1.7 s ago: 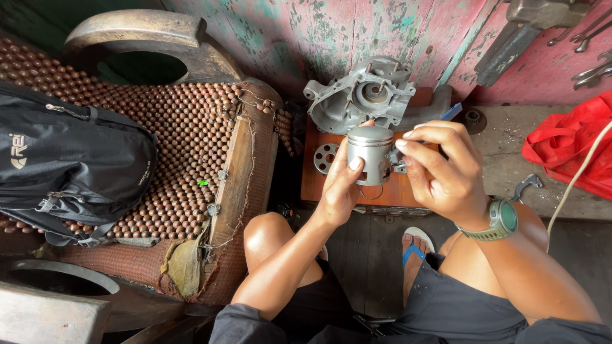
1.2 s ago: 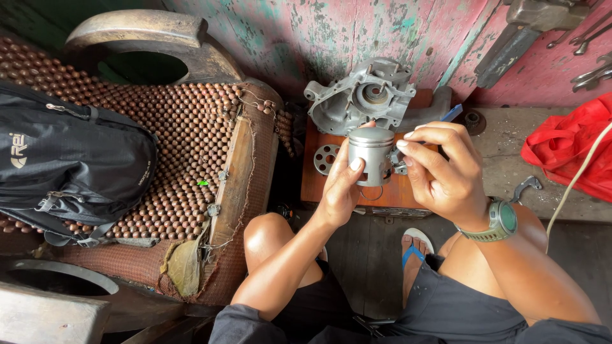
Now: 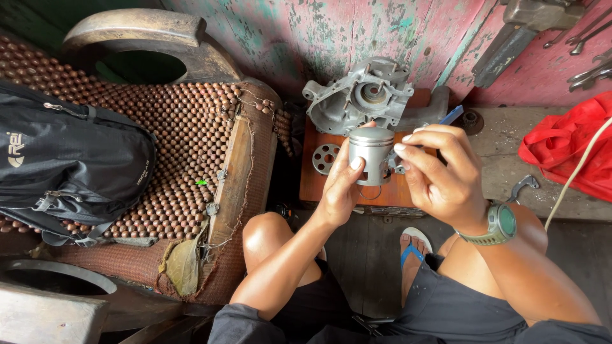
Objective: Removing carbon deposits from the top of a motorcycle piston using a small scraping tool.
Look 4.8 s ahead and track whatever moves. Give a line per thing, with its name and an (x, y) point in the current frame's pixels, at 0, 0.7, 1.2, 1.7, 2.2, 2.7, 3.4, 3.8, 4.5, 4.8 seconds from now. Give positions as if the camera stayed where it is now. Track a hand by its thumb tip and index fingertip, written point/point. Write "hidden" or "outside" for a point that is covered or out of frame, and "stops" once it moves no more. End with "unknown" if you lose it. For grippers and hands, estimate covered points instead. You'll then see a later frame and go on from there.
small blue-handled scraping tool: (447, 119) (441, 120) (445, 117) (441, 121) (444, 117) (436, 123) stops

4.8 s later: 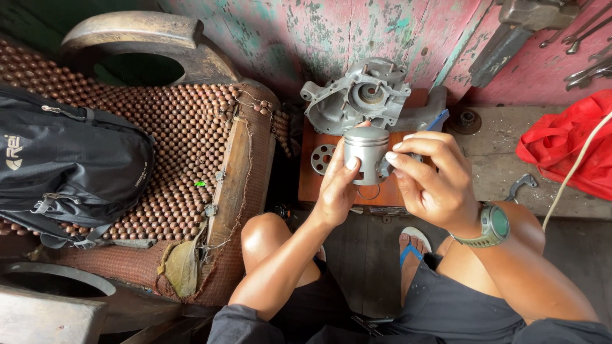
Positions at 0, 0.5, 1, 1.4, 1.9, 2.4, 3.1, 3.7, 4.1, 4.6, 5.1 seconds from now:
small blue-handled scraping tool: (434, 125) (436, 119) (431, 121) (429, 126) (441, 115) (437, 120) (432, 123) (439, 116) (435, 119) (431, 123) (437, 117)
left hand: (350, 159)/(361, 123) (352, 160)/(363, 122) (352, 159)/(363, 122) (352, 159)/(361, 122) (357, 159)/(360, 120) stops
right hand: (399, 163)/(386, 155) (401, 154)/(391, 144) (398, 161)/(387, 152) (395, 164)/(382, 157) (401, 149)/(390, 140) (397, 160)/(384, 151) (393, 161)/(381, 155) (399, 153)/(388, 142) (398, 158)/(387, 148) (395, 161)/(385, 151) (403, 152)/(392, 141)

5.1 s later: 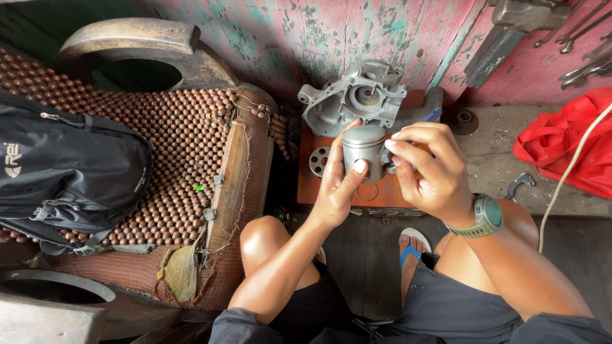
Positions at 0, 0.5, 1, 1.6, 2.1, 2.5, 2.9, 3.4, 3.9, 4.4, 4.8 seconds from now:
left hand: (357, 161)/(350, 123) (353, 161)/(348, 123) (356, 162)/(352, 123) (354, 163)/(350, 123) (355, 163)/(354, 121) (357, 163)/(356, 121) (357, 163)/(358, 122) (356, 163)/(361, 122) (364, 170)/(359, 125) (363, 171)/(360, 124) (367, 175)/(361, 123)

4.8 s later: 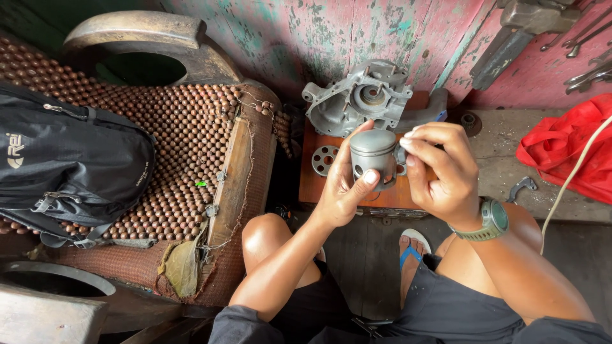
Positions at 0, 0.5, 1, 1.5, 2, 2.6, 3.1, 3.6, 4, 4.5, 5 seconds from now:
small blue-handled scraping tool: (437, 120) (435, 122) (436, 120) (432, 122) (435, 122) (436, 121) (430, 125) (430, 125) (426, 128) (429, 124) (425, 129)
left hand: (374, 174)/(369, 122) (375, 170)/(373, 124) (375, 171)/(372, 125) (374, 172)/(372, 125) (376, 176)/(371, 121) (362, 168)/(363, 123) (366, 167)/(367, 122) (359, 165)/(363, 123) (368, 168)/(363, 121) (366, 166)/(363, 122) (362, 165)/(364, 122)
right hand: (412, 150)/(403, 140) (405, 157)/(396, 147) (409, 154)/(397, 143) (405, 158)/(394, 148) (407, 157)/(397, 145) (407, 152)/(396, 142) (405, 159)/(395, 149) (406, 155)/(396, 146) (401, 163)/(391, 153) (402, 153)/(395, 145) (400, 164)/(388, 155)

